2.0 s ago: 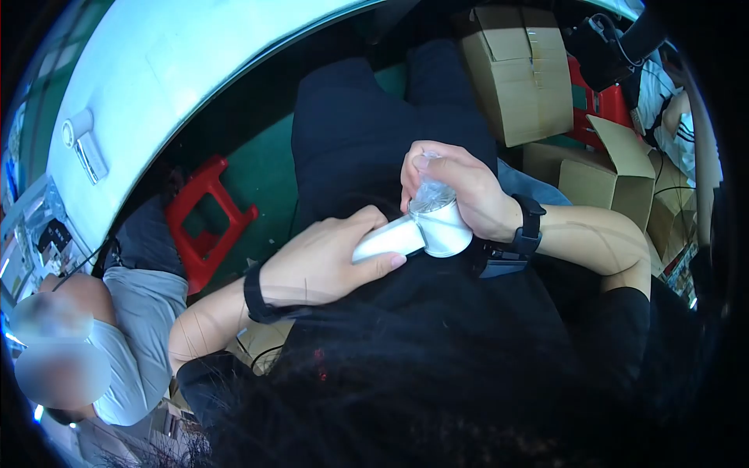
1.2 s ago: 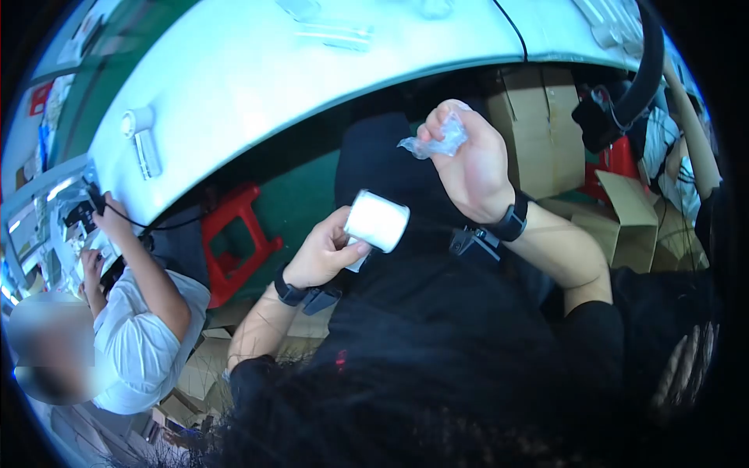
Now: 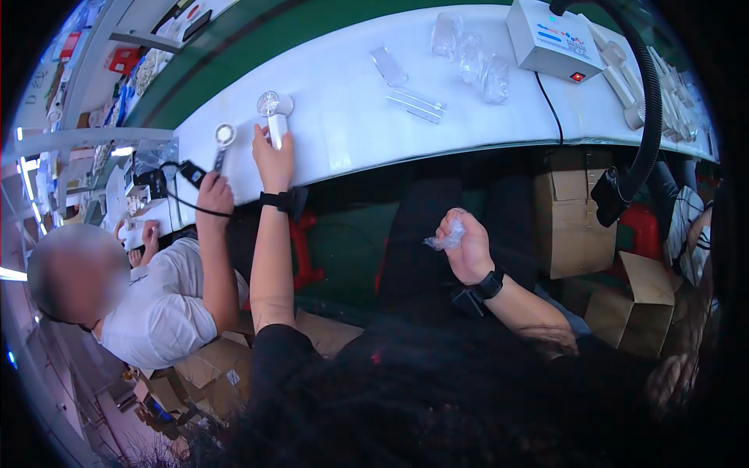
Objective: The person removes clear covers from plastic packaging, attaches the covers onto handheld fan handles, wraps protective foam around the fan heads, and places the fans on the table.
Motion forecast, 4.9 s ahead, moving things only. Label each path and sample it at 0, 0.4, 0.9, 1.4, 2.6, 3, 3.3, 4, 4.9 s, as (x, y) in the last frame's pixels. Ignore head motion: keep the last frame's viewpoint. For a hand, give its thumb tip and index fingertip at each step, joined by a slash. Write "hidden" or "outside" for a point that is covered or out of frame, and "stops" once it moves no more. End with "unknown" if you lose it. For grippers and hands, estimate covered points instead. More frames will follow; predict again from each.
crumpled clear plastic wrap: (448, 238) (450, 235) (452, 238) (524, 228) (652, 196) (646, 251) (635, 295) hidden hidden
clear plastic handle cover: (417, 104) (417, 104) (417, 104) (427, 105) (576, 229) (573, 245) (559, 235) (481, 224) (476, 226)
white handheld fan: hidden hidden hidden hidden (659, 172) (644, 270) (617, 280) (527, 236) (525, 240)
left hand: (288, 135)/(257, 125) (293, 150)/(263, 138) (272, 145)/(239, 140) (436, 123)/(439, 97) (582, 243)/(591, 227) (578, 250)/(584, 231) (563, 246)/(571, 227) (477, 238)/(496, 224) (471, 233)/(491, 210)
right hand: (457, 212)/(452, 219) (460, 212)/(456, 219) (462, 216)/(457, 220) (531, 195)/(525, 221) (662, 193)/(664, 192) (643, 290)/(645, 278) (627, 292)/(634, 274) (538, 230)/(535, 225) (548, 226)/(532, 234)

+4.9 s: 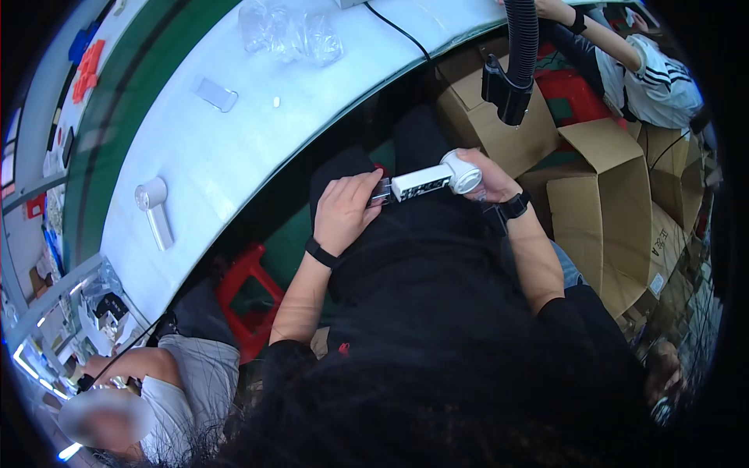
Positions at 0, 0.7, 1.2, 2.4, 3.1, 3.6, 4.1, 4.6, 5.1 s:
crumpled clear plastic wrap: hidden (444, 207) (431, 206) (383, 239) (378, 239) (375, 239) (388, 227) (396, 217) (415, 192)
clear plastic handle cover: (379, 193) (397, 206) (385, 264) hidden (346, 263) (351, 274) (357, 273) (364, 265) (356, 247)
white handheld fan: (438, 179) (415, 192) (403, 243) (368, 269) (366, 249) (369, 267) (376, 266) (383, 255) (375, 230)
left hand: (376, 204)/(380, 173) (401, 210)/(400, 170) (393, 251)/(390, 258) (346, 247)/(382, 275) (363, 270)/(354, 256) (365, 274)/(366, 283) (371, 276)/(369, 279) (379, 267)/(377, 265) (370, 250)/(367, 241)
right hand: (458, 150)/(446, 166) (426, 172)/(417, 177) (409, 213)/(408, 221) (365, 237)/(369, 244) (361, 216)/(358, 237) (368, 230)/(362, 248) (381, 226)/(371, 245) (391, 217)/(380, 233) (407, 166)/(391, 170)

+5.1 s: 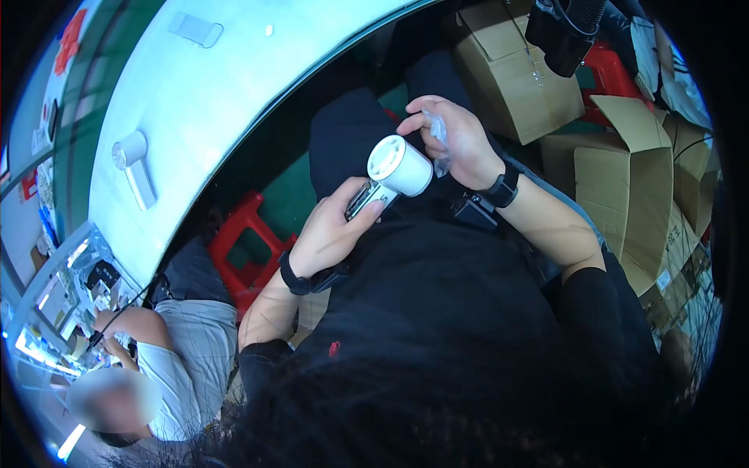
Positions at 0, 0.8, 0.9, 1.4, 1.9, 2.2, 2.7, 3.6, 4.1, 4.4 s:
crumpled clear plastic wrap: (438, 138) (424, 151) (432, 161) (412, 150) (444, 141) (442, 130) (419, 126) (420, 133) stops
clear plastic handle cover: (362, 200) (374, 196) (374, 194) (370, 183) (321, 184) (289, 186) (236, 191) (223, 191) hidden hidden
white handheld fan: (386, 180) (404, 185) (407, 182) (400, 172) (398, 138) (252, 136) (188, 185) (154, 190) (94, 209) (71, 245)
left hand: (380, 205)/(376, 193) (392, 199)/(394, 193) (392, 194)/(395, 187) (396, 191)/(378, 166) (392, 157)/(394, 132) (258, 136)/(292, 113) (251, 167)/(217, 160) (194, 172)/(217, 145) (110, 204)/(101, 206) (119, 188)/(93, 190)
right hand: (430, 106)/(409, 109) (405, 170)/(391, 155) (413, 190)/(396, 158) (394, 171)/(385, 149) (431, 98)/(417, 116) (434, 98)/(423, 110) (408, 97)/(399, 108) (411, 103)/(402, 112) (408, 105)/(399, 115) (414, 107)/(404, 116)

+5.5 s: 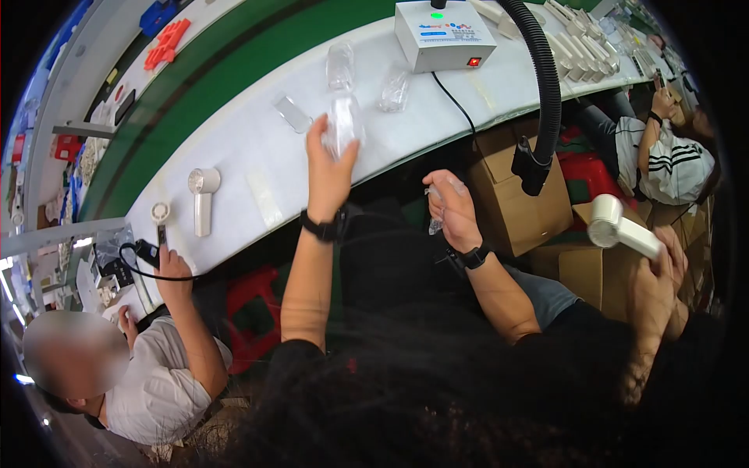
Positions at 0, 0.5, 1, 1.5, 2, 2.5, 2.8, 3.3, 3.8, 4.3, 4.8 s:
crumpled clear plastic wrap: (437, 211) (389, 241) (423, 213) (419, 223) (443, 216) (404, 215) (410, 227) hidden hidden hidden hidden
clear plastic sleeve bag: (343, 123) (382, 239) (427, 222) (410, 240) (435, 227) (404, 215) (410, 226) hidden hidden hidden hidden
clear plastic handle cover: (343, 125) (378, 239) (412, 251) (406, 245) (409, 254) (394, 249) (394, 253) (393, 259) (406, 256) (464, 240) (523, 214)
left hand: (353, 145)/(326, 119) (385, 243)/(388, 217) (409, 260)/(412, 261) (406, 235)/(412, 227) (418, 246)/(421, 231) (406, 227)/(409, 215) (408, 228)/(402, 221) (396, 229)/(400, 235) (403, 237)/(416, 244) (472, 228)/(474, 219) (532, 225)/(531, 212)
right hand: (436, 178)/(427, 180) (380, 246)/(377, 244) (443, 176)/(445, 197) (409, 214)/(404, 219) (442, 192)/(438, 207) (410, 228)/(391, 216) (417, 224)/(406, 213) (435, 200)/(436, 221) (433, 203)/(416, 198) (498, 195)/(497, 189) (620, 142)/(616, 132)

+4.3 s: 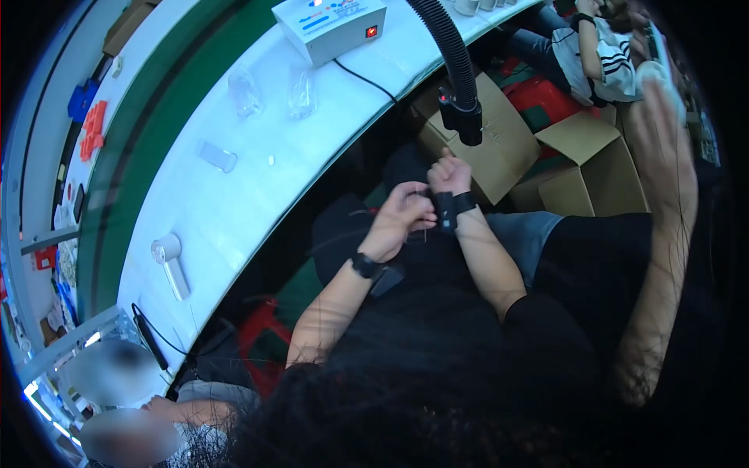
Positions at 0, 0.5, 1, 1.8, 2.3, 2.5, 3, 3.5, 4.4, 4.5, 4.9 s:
clear plastic handle cover: (421, 215) (476, 166) (477, 159) (368, 204) (312, 279) (320, 276) (334, 274) (338, 286) (347, 284) stops
white handheld fan: hidden outside outside (465, 201) (368, 237) (377, 239) (348, 245) (349, 253) (359, 251) stops
left hand: (425, 201)/(425, 189) (490, 173)/(484, 160) (493, 168)/(486, 150) (368, 224)/(357, 186) (324, 289)/(316, 264) (327, 288)/(325, 261) (343, 277)/(324, 248) (343, 283)/(328, 257) (348, 284)/(335, 258) stops
right hand: (449, 154)/(445, 148) (557, 55)/(549, 45) outside (484, 212)/(479, 153) (394, 232)/(388, 208) (403, 231)/(401, 212) (361, 222)/(350, 224) (357, 234)/(342, 232) (363, 239)/(349, 227) (360, 228)/(353, 227) (361, 224)/(355, 225)

